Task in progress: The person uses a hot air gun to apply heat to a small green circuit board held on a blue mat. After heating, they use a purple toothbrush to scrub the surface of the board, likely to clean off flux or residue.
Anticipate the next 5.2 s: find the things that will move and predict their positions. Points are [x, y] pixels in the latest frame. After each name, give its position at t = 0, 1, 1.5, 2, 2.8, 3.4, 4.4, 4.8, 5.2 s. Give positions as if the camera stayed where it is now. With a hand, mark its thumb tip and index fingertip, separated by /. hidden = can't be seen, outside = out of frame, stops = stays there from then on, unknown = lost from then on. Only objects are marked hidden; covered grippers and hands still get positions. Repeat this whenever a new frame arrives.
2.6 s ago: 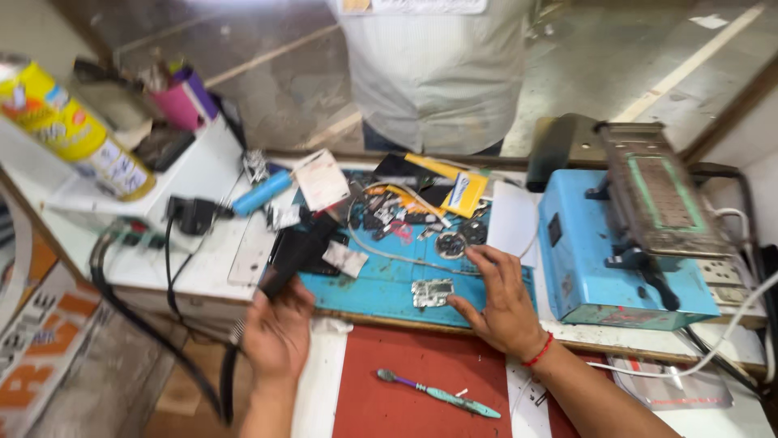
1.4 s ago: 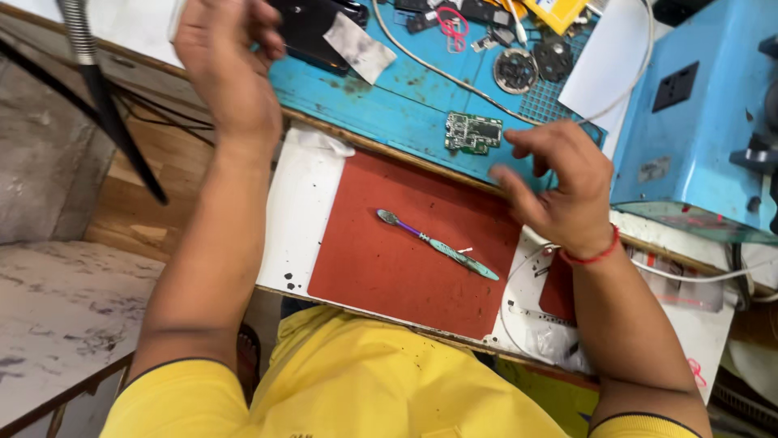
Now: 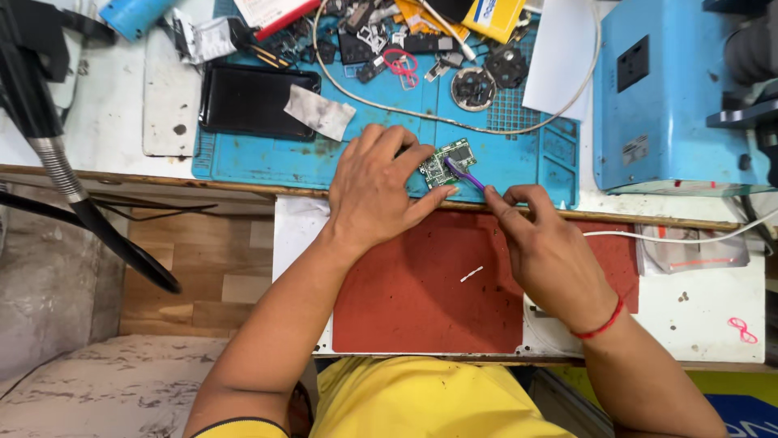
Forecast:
purple and mint toothbrush: [481, 187] [486, 192] [494, 186] [499, 191] [474, 204] [477, 195] [478, 192] [498, 195] [493, 173]
small green circuit board: [446, 164] [444, 173] [444, 169] [449, 166] [450, 159] [450, 161] [460, 174] [473, 178] [461, 170]
right hand: [514, 223]/[489, 185] [497, 217]/[480, 186] [509, 224]/[489, 194] [512, 216]/[496, 184] [508, 233]/[488, 199] [510, 224]/[492, 191] [512, 239]/[494, 193] [512, 230]/[495, 189] [503, 234]/[486, 200]

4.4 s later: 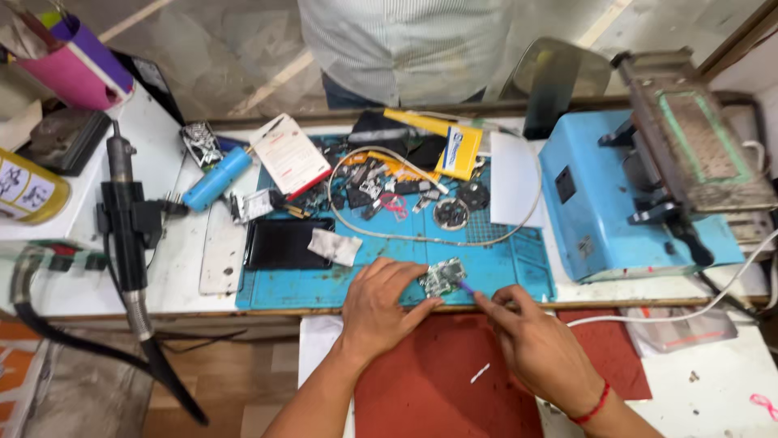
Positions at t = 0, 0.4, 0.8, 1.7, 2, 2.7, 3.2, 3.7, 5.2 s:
purple and mint toothbrush: [470, 291] [487, 291] [478, 273] [474, 285] [466, 287] [470, 277] [480, 270] [476, 279] [476, 302]
right hand: [507, 329]/[482, 290] [504, 321]/[482, 287] [496, 325]/[475, 296] [494, 314]/[473, 288] [492, 309]/[471, 280] [492, 314]/[468, 286] [494, 319]/[472, 292] [496, 314]/[480, 287] [506, 329]/[479, 297]

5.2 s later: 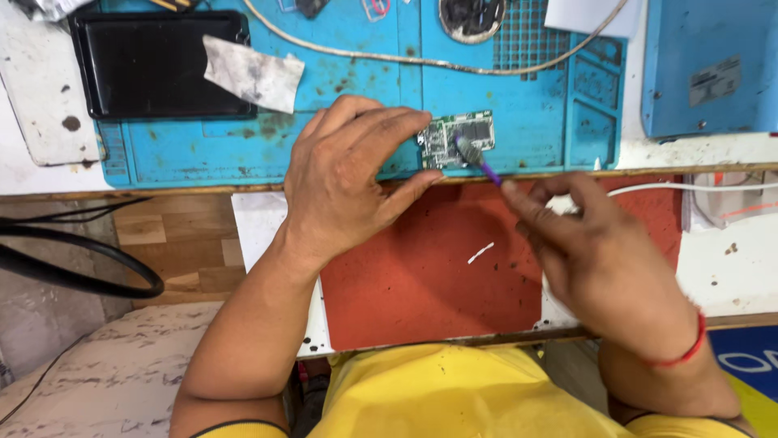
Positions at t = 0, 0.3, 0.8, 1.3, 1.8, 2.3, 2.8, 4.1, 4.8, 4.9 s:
purple and mint toothbrush: [496, 179] [495, 175] [515, 149] [516, 141] [511, 162] hidden hidden [493, 183] [477, 182] [508, 141]
right hand: [534, 221]/[504, 173] [532, 225]/[512, 182] [531, 212]/[511, 166] [520, 218]/[501, 171] [529, 216]/[510, 174] [487, 432]/[469, 427] outside [520, 227]/[501, 175] [514, 224]/[497, 180] [520, 216]/[500, 171]

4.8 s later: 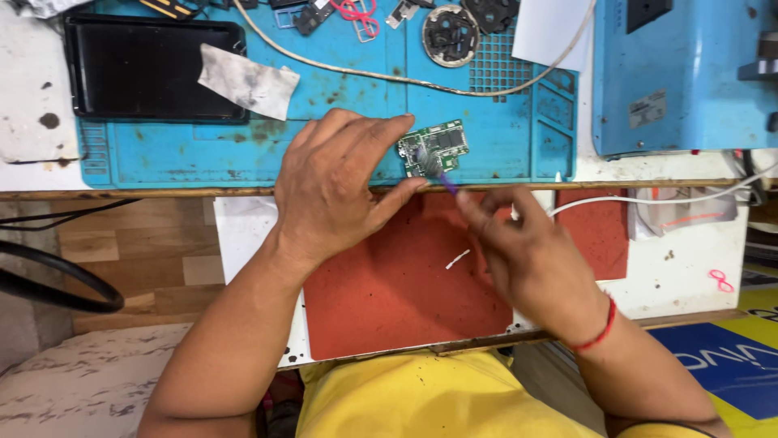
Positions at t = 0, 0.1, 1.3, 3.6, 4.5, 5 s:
purple and mint toothbrush: [453, 189] [482, 151] [462, 180] [455, 162] [454, 182] [432, 171]
small green circuit board: [434, 148] [430, 148] [432, 146] [432, 128] [426, 152] [425, 149]
left hand: [417, 182]/[405, 118] [419, 183]/[405, 120] [420, 183]/[405, 120] outside [411, 192]/[403, 112] [411, 188]/[402, 112]
right hand: [487, 228]/[472, 186] [493, 220]/[475, 178] [491, 214]/[472, 175] [474, 204]/[458, 167] [470, 216]/[450, 180] [465, 225]/[437, 179]

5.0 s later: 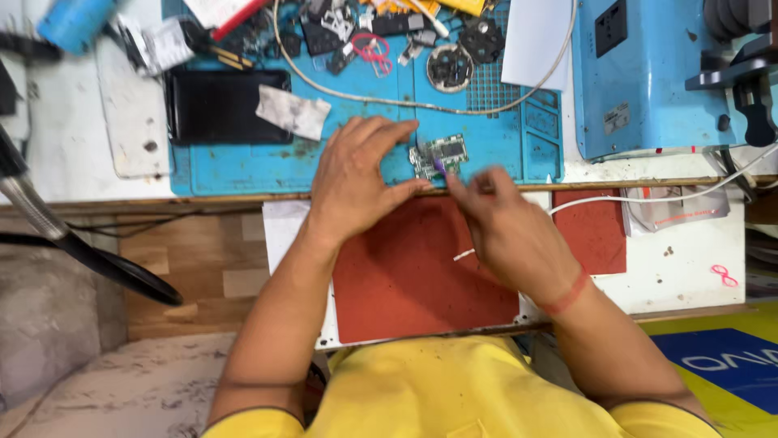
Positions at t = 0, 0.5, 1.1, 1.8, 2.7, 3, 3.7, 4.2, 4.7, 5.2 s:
purple and mint toothbrush: [445, 173] [475, 167] [451, 188] [478, 157] [476, 157] [461, 184] [455, 197] [481, 182] [468, 174] [443, 164]
left hand: [428, 189]/[420, 126] [426, 189]/[416, 136] [427, 190]/[418, 141] stops
right hand: [474, 217]/[449, 179] [482, 208]/[466, 173] [482, 219]/[462, 185] [492, 219]/[479, 183] [493, 217]/[474, 182] [482, 209]/[463, 173] [484, 221]/[467, 181] [507, 211]/[488, 181] [486, 206]/[471, 174] [462, 207]/[443, 178]

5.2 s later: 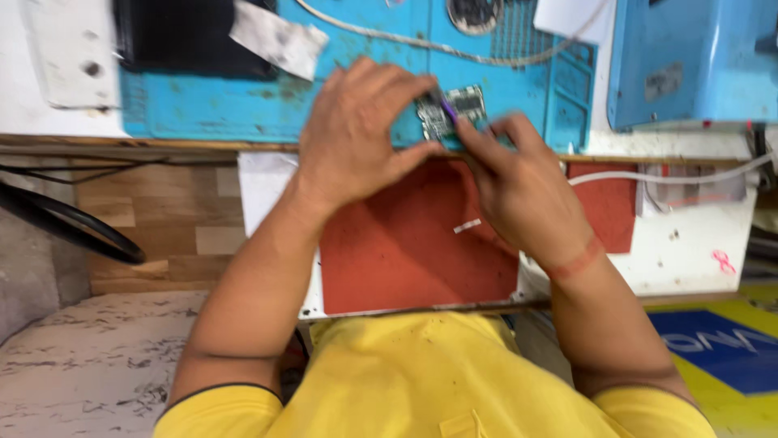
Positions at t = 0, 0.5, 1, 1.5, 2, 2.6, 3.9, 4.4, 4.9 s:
purple and mint toothbrush: [455, 117] [465, 160] [446, 141] [482, 140] [468, 164] [492, 113] [481, 166] [483, 142] [492, 127]
right hand: [471, 171]/[453, 134] [474, 178]/[456, 137] [467, 186]/[453, 146] [493, 191]/[478, 155] [497, 193]/[477, 153] [509, 183]/[491, 143] [498, 194]/[486, 152] [503, 181]/[486, 136] [496, 174]/[484, 132]

